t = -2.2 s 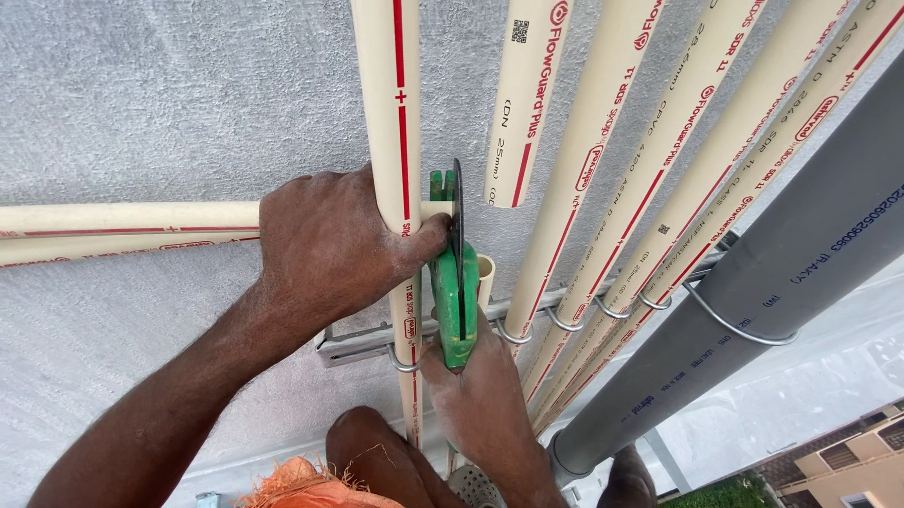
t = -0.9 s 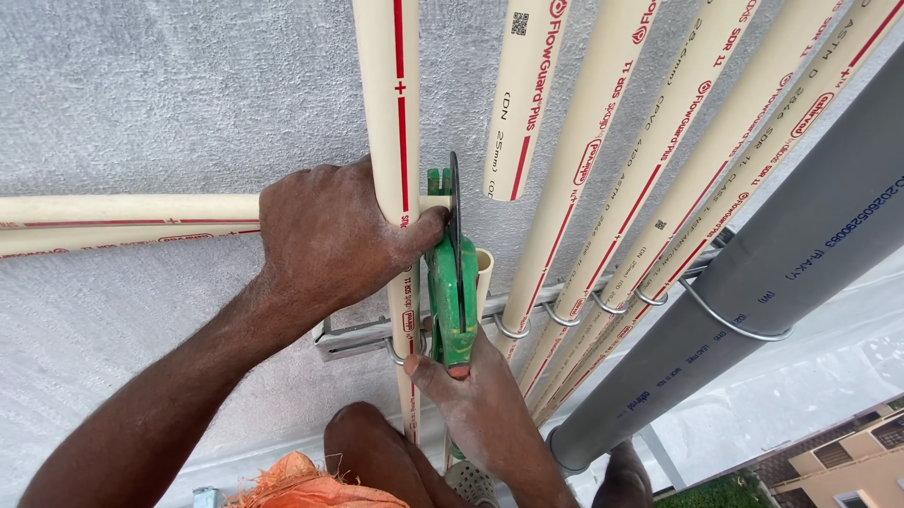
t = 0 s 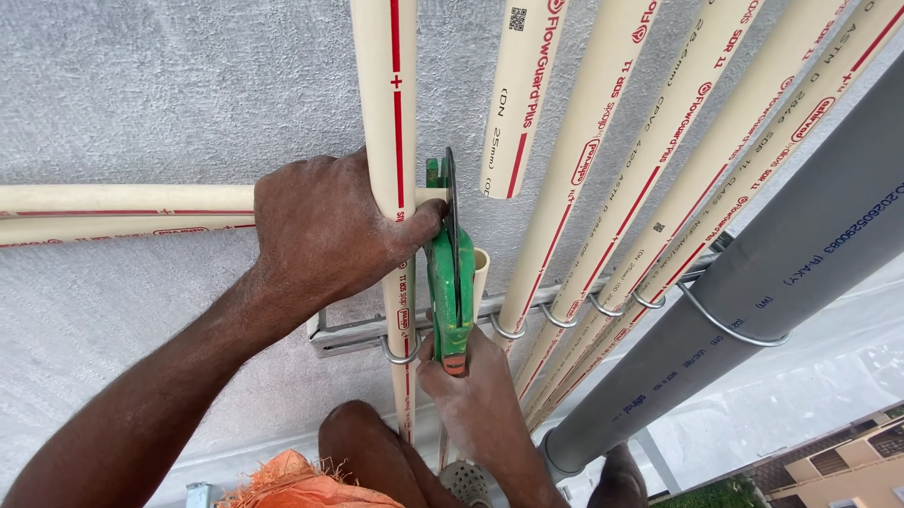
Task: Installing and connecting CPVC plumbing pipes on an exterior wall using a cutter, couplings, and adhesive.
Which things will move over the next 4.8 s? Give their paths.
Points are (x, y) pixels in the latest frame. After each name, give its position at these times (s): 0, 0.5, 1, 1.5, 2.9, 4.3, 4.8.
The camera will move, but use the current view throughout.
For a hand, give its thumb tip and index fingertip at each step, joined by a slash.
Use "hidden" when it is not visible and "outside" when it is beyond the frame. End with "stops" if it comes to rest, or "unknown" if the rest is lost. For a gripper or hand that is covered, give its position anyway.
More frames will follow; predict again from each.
green pipe cutter: (451, 277) (450, 275) (449, 280) (454, 277) (459, 279) (803, 418) outside
long cream CPVC pipe with red stripe: (192, 200) (191, 196) (189, 199) (179, 194) (166, 195) (302, 193) hidden
left hand: (433, 214)/(385, 203) (435, 210)/(385, 202) (435, 208)/(384, 204) (433, 209)/(381, 196) (434, 207)/(382, 207) (597, 376)/(609, 345) (640, 507)/(628, 502)
right hand: (428, 369)/(429, 362) (417, 366)/(431, 354) (403, 350)/(418, 348) (417, 356)/(425, 347) (414, 374)/(421, 349) outside/(664, 458) outside

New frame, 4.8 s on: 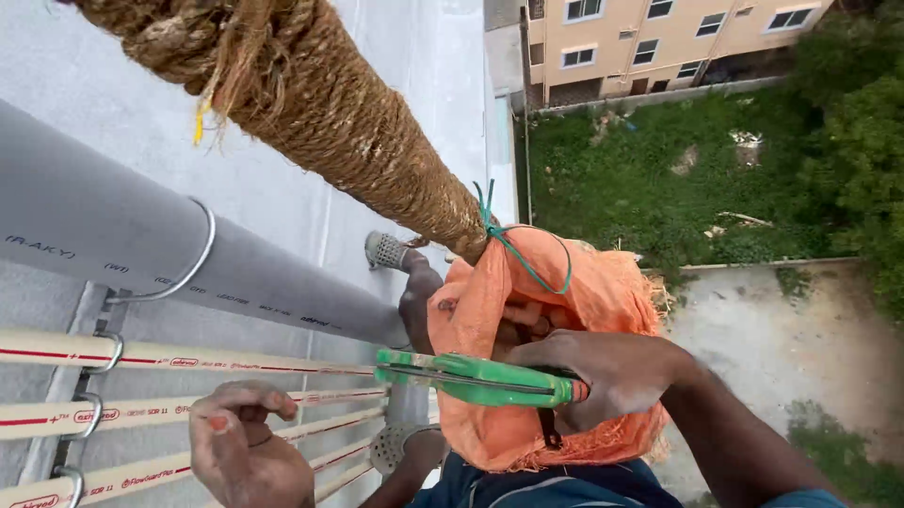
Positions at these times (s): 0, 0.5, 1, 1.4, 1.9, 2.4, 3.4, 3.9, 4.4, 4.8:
green pipe cutter: (487, 381) (584, 357) (585, 316) (543, 346) (565, 386) (565, 386) hidden hidden hidden hidden
orange woven sack: (544, 346) (552, 349) (559, 337) (541, 338) (546, 348) (554, 352) outside stops
cream tee and elbow pipe fitting: hidden hidden hidden hidden hidden (533, 330) (462, 400) (439, 347) (341, 340) (178, 453)
blue solvent cement can: hidden hidden hidden hidden hidden hidden hidden hidden (435, 311) (228, 413)
metal can lid with dauber: hidden hidden hidden hidden hidden hidden hidden hidden (474, 298) (243, 383)
left hand: (241, 414)/(278, 394) (469, 364)/(447, 334) (484, 361)/(459, 325) (472, 356)/(448, 320) (473, 359)/(451, 321) (476, 353)/(450, 315) (478, 385)/(476, 389) (455, 333)/(456, 340) (339, 357)/(337, 323) (175, 448)/(197, 420)
right hand: (565, 429)/(511, 379) (601, 417)/(613, 404) (591, 356)/(626, 368) (558, 362)/(562, 357) (506, 320)/(507, 312) (546, 344)/(536, 315) (522, 323)/(517, 310) (520, 326)/(518, 308) (458, 343)/(425, 289) (261, 422)/(204, 387)

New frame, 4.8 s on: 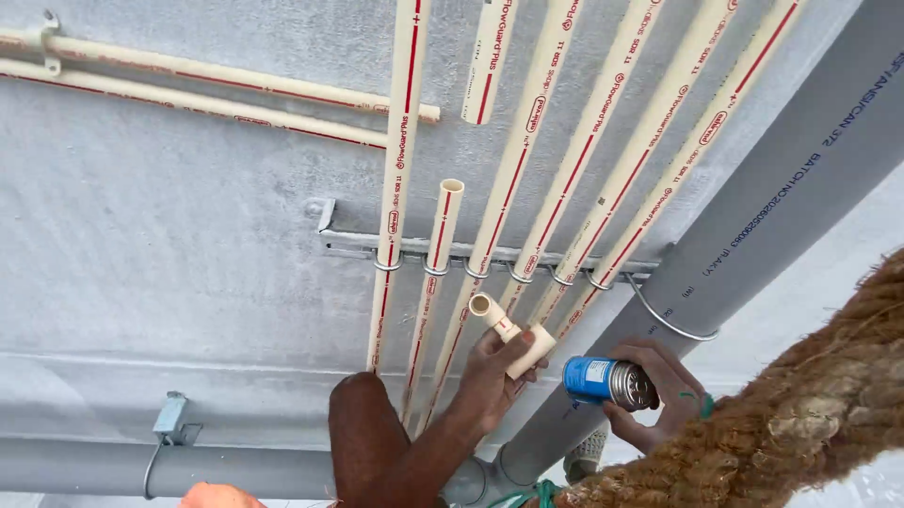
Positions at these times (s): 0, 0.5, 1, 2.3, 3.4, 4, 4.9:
cream tee and elbow pipe fitting: (511, 334) (372, 326) (367, 321) (384, 319) (440, 299) (438, 301) (457, 300)
blue solvent cement can: (596, 380) (423, 353) (412, 339) (416, 356) (462, 351) (463, 357) (474, 368)
metal can lid with dauber: (633, 387) (450, 351) (424, 333) (428, 347) (473, 350) (477, 355) (485, 358)
left hand: (525, 336)/(531, 335) (367, 325)/(409, 322) (363, 321)/(393, 316) (387, 320)/(396, 324) (446, 308)/(464, 301) (442, 308)/(464, 312) (456, 309)/(474, 308)
right hand: (601, 408)/(612, 356) (421, 364)/(444, 325) (398, 347)/(425, 310) (417, 379)/(423, 327) (450, 375)/(468, 320) (453, 373)/(481, 330) (489, 392)/(469, 353)

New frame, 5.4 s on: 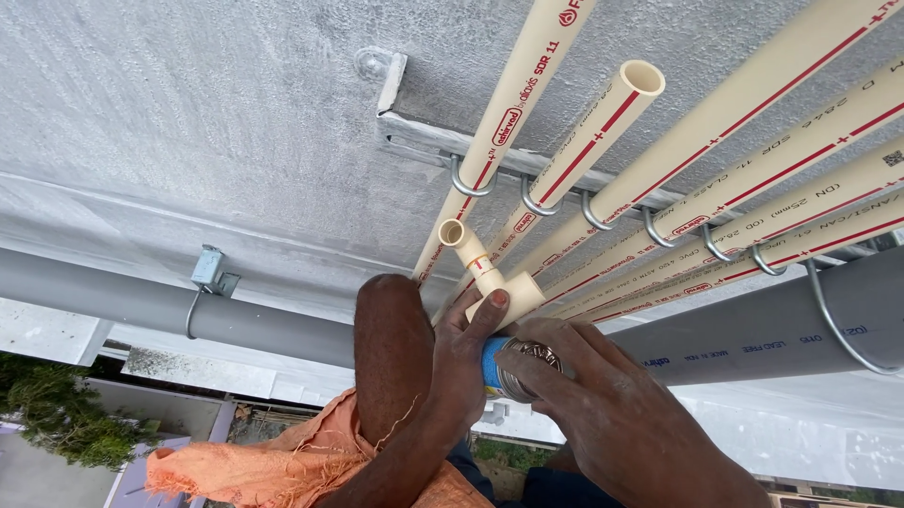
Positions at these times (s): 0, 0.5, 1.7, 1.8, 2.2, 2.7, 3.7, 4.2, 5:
cream tee and elbow pipe fitting: (490, 278) (472, 281) (432, 257) (432, 258) (409, 279) (454, 276) (465, 273) (465, 271) (484, 276)
blue solvent cement can: (503, 364) (491, 362) (463, 335) (461, 336) (454, 349) (476, 359) (492, 358) (490, 358) (501, 379)
metal can lid with dauber: (530, 365) (516, 360) (482, 327) (480, 329) (468, 345) (495, 357) (585, 360) (603, 364) (771, 271)
left hand: (495, 295)/(510, 293) (477, 292)/(501, 294) (437, 270)/(468, 273) (436, 269)/(468, 274) (436, 283)/(468, 276) (457, 292)/(482, 296) (468, 289)/(492, 291) (466, 290)/(494, 292) (487, 291)/(516, 299)
right hand: (531, 416)/(515, 362) (478, 259)/(478, 176) outside outside (312, 151)/(311, 61) (486, 423)/(494, 339) (580, 394)/(588, 330) (599, 390)/(606, 369) (770, 298)/(754, 236)

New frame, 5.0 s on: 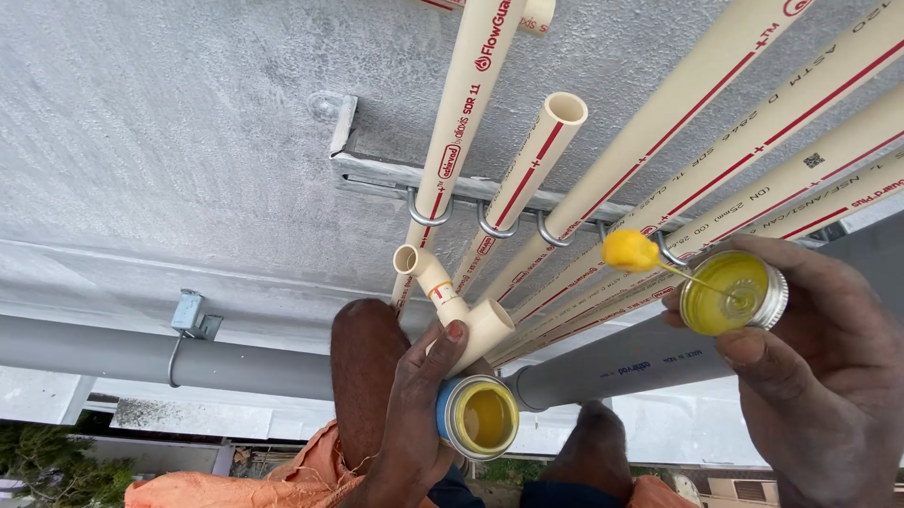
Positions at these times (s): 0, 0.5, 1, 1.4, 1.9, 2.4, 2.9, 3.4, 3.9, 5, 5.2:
cream tee and elbow pipe fitting: (452, 308) (459, 308) (455, 306) (453, 305) (456, 306) (494, 330) (546, 359) (547, 360) (548, 367) (510, 327) (507, 324)
blue solvent cement can: (475, 415) (476, 414) (470, 410) (469, 410) (469, 409) (486, 435) (525, 458) (529, 457) (530, 458) (512, 423) (511, 420)
metal can lid with dauber: (727, 294) (648, 87) (630, 63) (606, 63) (643, 61) (652, 67) (624, 272) (557, 288) (537, 291) (625, 424) (642, 427)
left hand: (454, 325)/(488, 327) (458, 325)/(484, 325) (452, 322)/(486, 336) (450, 320)/(488, 328) (454, 320)/(483, 321) (485, 342)/(512, 359) (541, 370)/(553, 391) (545, 370)/(558, 385) (551, 377)/(566, 391) (513, 342)/(527, 351) (509, 340)/(525, 351)
right hand: (727, 323)/(710, 256) (611, 145)/(694, 58) (611, 135)/(670, 52) (601, 121)/(649, 35) (624, 149)/(676, 61) (611, 134)/(682, 48) (617, 308)/(640, 231) (593, 330)/(527, 279) (581, 346)/(516, 307) (639, 446)/(630, 388) (646, 455)/(653, 395)

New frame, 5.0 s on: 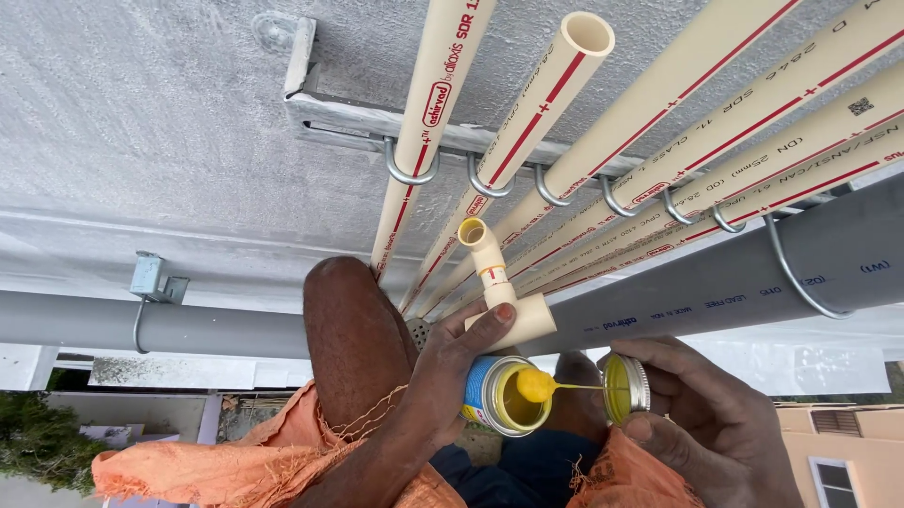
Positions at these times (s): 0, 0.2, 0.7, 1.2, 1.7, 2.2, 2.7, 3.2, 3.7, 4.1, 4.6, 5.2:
blue solvent cement can: (503, 392) (501, 389) (504, 404) (494, 410) (498, 398) (491, 390) (486, 393) (483, 393) (486, 394) (485, 392) (479, 388) (492, 389)
metal can lid with dauber: (621, 389) (639, 391) (653, 340) (626, 339) (720, 296) (801, 66) (761, 24) outside (851, 21) outside (848, 32) (597, 349)
left hand: (502, 309)/(517, 316) (498, 306)/(515, 316) (510, 313)/(521, 323) (507, 318)/(521, 326) (509, 311)/(527, 323) (494, 301)/(512, 326) (495, 306)/(514, 323) (487, 312)/(507, 326) (492, 310)/(507, 326) (489, 310)/(504, 326) (482, 308)/(500, 324) (495, 303)/(517, 317)
right hand: (637, 411)/(626, 351) (644, 420)/(650, 357) (646, 371)/(660, 310) (619, 378)/(623, 322) (767, 317)/(725, 257) (851, 99)/(848, 34) (757, 33)/(793, 1) (730, 1)/outside (821, 40)/outside outside (807, 72)/(873, 18) (624, 354)/(603, 331)

